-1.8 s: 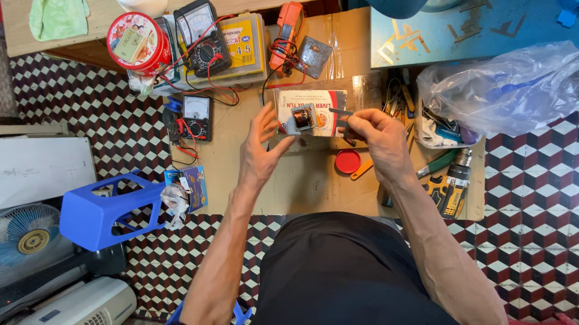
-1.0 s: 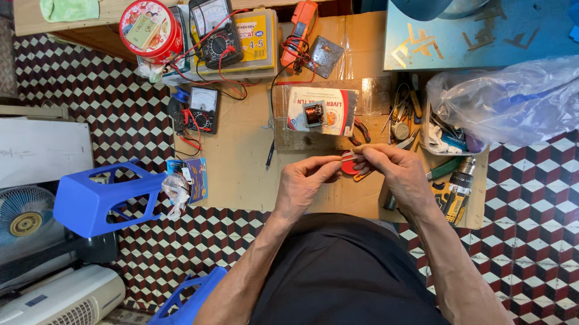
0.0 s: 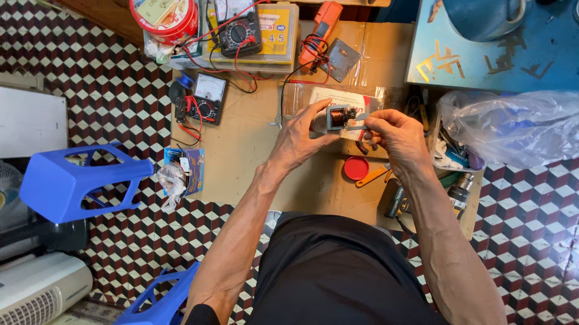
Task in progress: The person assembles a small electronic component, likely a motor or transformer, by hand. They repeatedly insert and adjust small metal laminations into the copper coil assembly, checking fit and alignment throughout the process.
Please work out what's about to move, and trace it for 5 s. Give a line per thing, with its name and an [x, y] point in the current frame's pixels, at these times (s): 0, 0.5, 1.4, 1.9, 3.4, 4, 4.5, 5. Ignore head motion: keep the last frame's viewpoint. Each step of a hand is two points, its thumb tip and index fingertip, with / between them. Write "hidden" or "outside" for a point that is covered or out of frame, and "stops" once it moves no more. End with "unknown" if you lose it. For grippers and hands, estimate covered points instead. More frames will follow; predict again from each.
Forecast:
small copper coil transformer: [338, 117] [355, 114] [350, 114] [347, 116] [346, 109] [350, 110] [354, 109] [355, 109]
left hand: [336, 139]/[328, 99] [340, 130]/[341, 102] [332, 132]/[333, 102] stops
right hand: [370, 118]/[370, 118] [370, 114]/[367, 115] [364, 114]/[362, 116] [362, 114]/[360, 116] [365, 111]/[364, 112] [359, 115]/[359, 118] stops

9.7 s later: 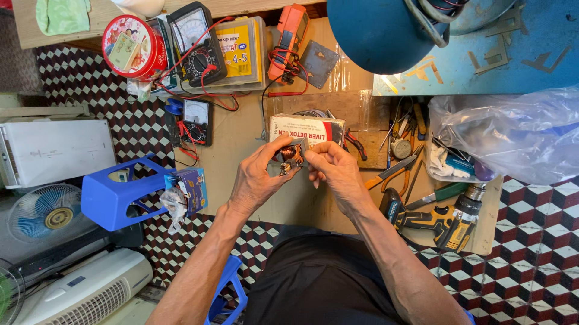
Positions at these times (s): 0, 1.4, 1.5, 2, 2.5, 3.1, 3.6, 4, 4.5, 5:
left hand: [296, 171]/[288, 138] [300, 164]/[291, 136] [301, 162]/[291, 133] [274, 161]/[273, 123] [293, 166]/[278, 129] [306, 157]/[295, 128] [296, 179]/[272, 136] [260, 199]/[254, 177] [340, 221]/[331, 200] [372, 218]/[370, 195]
right hand: [310, 155]/[310, 156] [315, 168]/[313, 145] [315, 166]/[314, 142] [278, 162]/[303, 152] [281, 154]/[303, 152] [274, 165]/[296, 146] [342, 182]/[377, 152] [465, 96]/[472, 82] [386, 101]/[390, 80] [484, 57]/[532, 34]

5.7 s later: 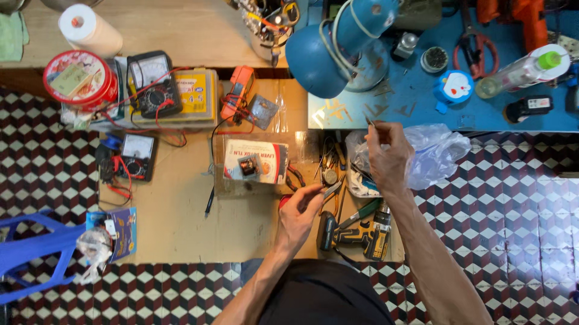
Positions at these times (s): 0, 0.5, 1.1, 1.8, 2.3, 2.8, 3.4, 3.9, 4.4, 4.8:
thin metal lamination: [370, 123] [321, 168] [291, 196] [249, 204] [246, 191] [243, 169] [242, 166] stops
left hand: [320, 198]/[320, 186] [323, 177]/[325, 162] [275, 193]/[284, 178] [231, 204]/[245, 192] [222, 197]/[235, 188] [233, 172]/[239, 170] [237, 169]/[243, 169] [239, 168]/[243, 168] [237, 168]/[240, 164] [234, 166]/[238, 163]
right hand: [370, 128]/[375, 127] [326, 183]/[330, 180] [300, 200]/[300, 191] [261, 206]/[259, 208] [259, 190]/[259, 192] [270, 179]/[273, 171] [267, 178]/[274, 157] [265, 177]/[273, 158] [257, 175]/[261, 153] [255, 174]/[252, 148]

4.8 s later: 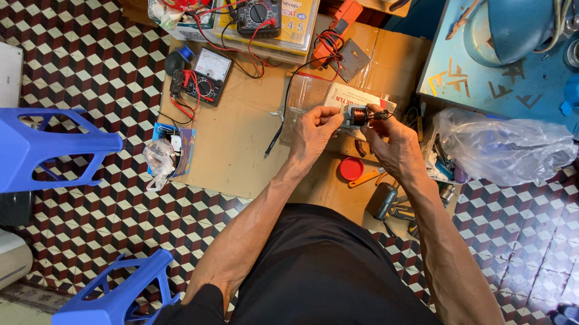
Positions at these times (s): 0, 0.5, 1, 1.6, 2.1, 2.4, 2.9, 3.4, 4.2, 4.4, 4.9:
left hand: [339, 117]/[338, 114] [343, 119]/[340, 115] [345, 117]/[344, 116] [344, 116]/[345, 115] [344, 117]/[343, 114] [343, 118]/[341, 108] [344, 118]/[345, 108] [345, 118]/[346, 108] [346, 120]/[348, 108] [350, 129]/[346, 109] [344, 140]/[339, 117]
right hand: [364, 131]/[370, 103] [367, 129]/[371, 103] [369, 128]/[371, 104] [371, 130]/[373, 107] [368, 130]/[371, 113] [368, 129]/[373, 112] [370, 131]/[374, 105] [370, 131]/[374, 113] [371, 132]/[370, 119] [371, 136]/[373, 122] [362, 138]/[374, 101]

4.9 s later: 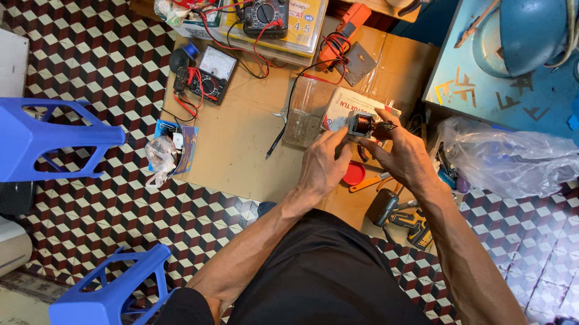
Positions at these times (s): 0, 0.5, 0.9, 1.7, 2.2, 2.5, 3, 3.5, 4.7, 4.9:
small copper coil transformer: [363, 125] [366, 126] [359, 123] [361, 127] [358, 132] [358, 131] [394, 125] [384, 125] stops
white and red Liver Detox box: [360, 115] [360, 115] [360, 115] [360, 115] [359, 125] [360, 127] [391, 120] [386, 120] [391, 117] [391, 117]
thin metal lamination: [522, 83] [522, 83] [522, 83] [522, 83] [522, 83] [522, 83] [522, 83] [522, 83] [533, 88] [532, 90]
left hand: [346, 146]/[343, 123] [353, 157]/[349, 131] [350, 150]/[344, 112] [361, 141]/[346, 110] [327, 112]/[322, 105] [340, 124]/[334, 113] [376, 114]/[364, 108] [368, 112]/[353, 113] [420, 176]/[415, 178] [413, 177]/[408, 178]
right hand: [365, 146]/[379, 109] [362, 142]/[372, 111] [347, 136]/[371, 119] [370, 144]/[369, 125] [385, 134]/[383, 129] [380, 132]/[374, 127] [413, 123]/[404, 119] [408, 128]/[401, 126] [531, 91]/[542, 93] [522, 88]/[538, 88]

